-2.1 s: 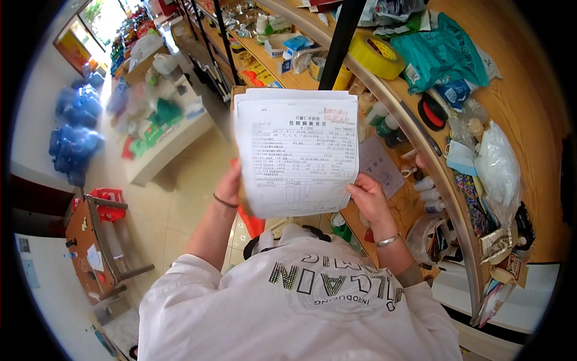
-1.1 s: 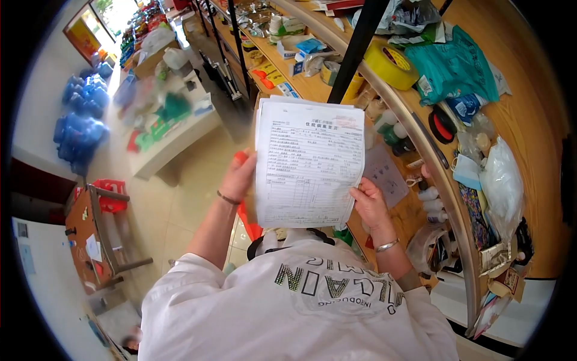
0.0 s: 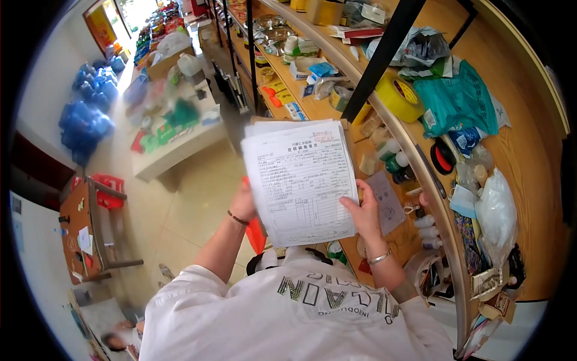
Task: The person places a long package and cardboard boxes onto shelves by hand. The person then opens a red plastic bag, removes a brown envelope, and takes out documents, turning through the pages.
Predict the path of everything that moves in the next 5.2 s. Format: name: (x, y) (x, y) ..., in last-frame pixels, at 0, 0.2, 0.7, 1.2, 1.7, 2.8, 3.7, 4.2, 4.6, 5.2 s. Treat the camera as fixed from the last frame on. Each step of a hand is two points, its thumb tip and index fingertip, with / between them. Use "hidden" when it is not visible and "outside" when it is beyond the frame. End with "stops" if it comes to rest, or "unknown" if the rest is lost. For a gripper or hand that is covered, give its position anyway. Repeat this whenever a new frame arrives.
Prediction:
brown envelope: (293, 120) (289, 119) (286, 120) (278, 122) stops
right hand: (343, 198)/(353, 181) (344, 199)/(352, 182) (344, 202)/(352, 186) (343, 202)/(350, 188) (345, 203)/(349, 193) (344, 207)/(348, 194) (342, 208)/(347, 195) stops

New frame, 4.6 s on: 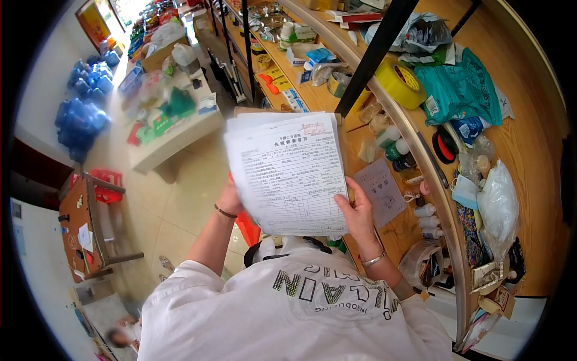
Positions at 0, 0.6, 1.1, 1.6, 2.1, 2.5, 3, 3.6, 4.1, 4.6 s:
brown envelope: (270, 110) (274, 110) (271, 110) (271, 113) (263, 114) (255, 115) (255, 113) (255, 114) (257, 115) hidden
left hand: (252, 176)/(256, 162) (252, 176)/(258, 163) (251, 179)/(256, 164) (249, 179)/(256, 166) (249, 182)/(253, 170) (249, 183)/(252, 172) (252, 181)/(255, 170) (254, 181)/(255, 169) (243, 165)/(254, 160) (252, 166)/(260, 159)
right hand: (336, 196)/(342, 180) (338, 199)/(344, 183) (336, 201)/(343, 185) (335, 204)/(341, 190) (332, 203)/(337, 191) (331, 203)/(336, 192) (334, 201)/(337, 192) (336, 200)/(338, 192) (338, 196)/(340, 189) (340, 192)/(341, 186)

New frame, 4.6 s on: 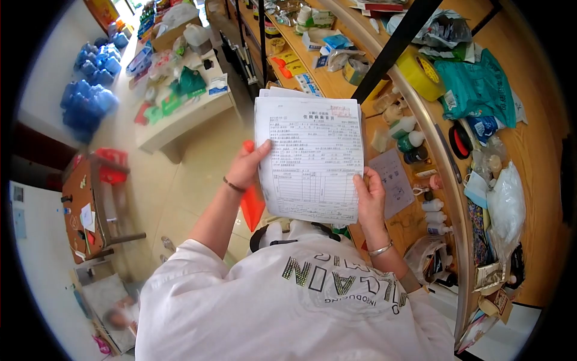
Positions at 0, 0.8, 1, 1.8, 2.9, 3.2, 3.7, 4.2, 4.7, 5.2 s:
stack of white printed documents: (310, 158) (315, 154) (315, 155) (313, 149) (304, 147) (304, 147) (310, 152) (314, 156) (316, 153) (320, 152)
brown envelope: hidden hidden hidden hidden (296, 83) (287, 80) (278, 82) hidden hidden hidden
left hand: (268, 144)/(277, 138) (273, 139)/(280, 133) (270, 136)/(279, 132) (266, 140)/(272, 133) (260, 147)/(268, 137) (263, 147)/(269, 137) (269, 147)/(274, 138) (274, 148)/(279, 139) (277, 148)/(282, 139) (280, 148)/(286, 137)
right hand: (356, 177)/(357, 171) (361, 173)/(364, 165) (361, 173)/(364, 165) (353, 177)/(362, 164) (350, 175)/(359, 158) (351, 177)/(360, 160) (353, 180)/(357, 171) (358, 179)/(358, 177) (362, 180)/(362, 177) (364, 181)/(365, 177)

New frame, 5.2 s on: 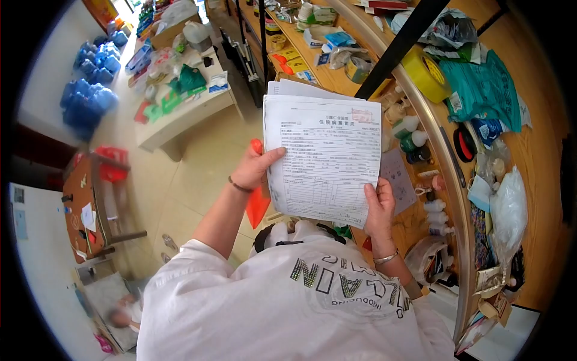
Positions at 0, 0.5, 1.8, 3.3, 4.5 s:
stack of white printed documents: (323, 155) (309, 161) (368, 185) (346, 173) (345, 172)
red plastic bag: (257, 205) (269, 207) (339, 203) (283, 189) hidden
brown envelope: hidden (367, 140) hidden (365, 150) (354, 124)
left hand: (282, 151)/(288, 139) (281, 149)/(285, 140) (352, 163)/(350, 160) (319, 158)/(318, 150) (304, 148)/(311, 146)
right hand: (367, 185)/(368, 180) (351, 188)/(356, 172) (396, 211)/(396, 206) (398, 194)/(392, 195) (417, 184)/(409, 179)

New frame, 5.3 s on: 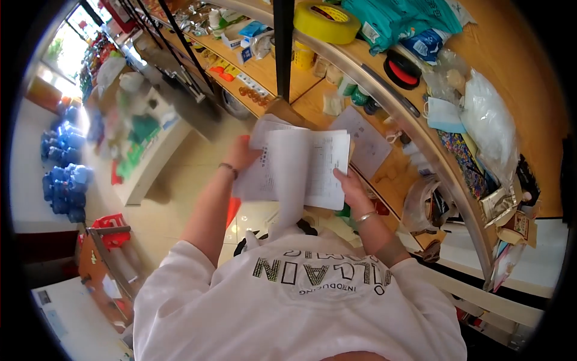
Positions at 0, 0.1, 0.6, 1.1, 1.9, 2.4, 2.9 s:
stack of white printed documents: (294, 168) (296, 168) (309, 182) (349, 149) (353, 147) stops
red plastic bag: (233, 210) (233, 206) (245, 182) (308, 165) (288, 165) (254, 165) (276, 166)
brown envelope: (290, 120) (292, 114) (337, 228) hidden hidden hidden hidden
left hand: (255, 148)/(253, 142) (263, 151)/(257, 143) (283, 163)/(284, 149) (314, 111)/(315, 115) (258, 146)/(263, 142) (226, 147)/(227, 132) (285, 167)/(291, 157)
right hand: (335, 168)/(332, 166) (335, 174)/(332, 172) (352, 193)/(349, 186) (389, 168)/(387, 166) (340, 213)/(341, 210) (349, 227)/(350, 223) (343, 229)/(360, 208)

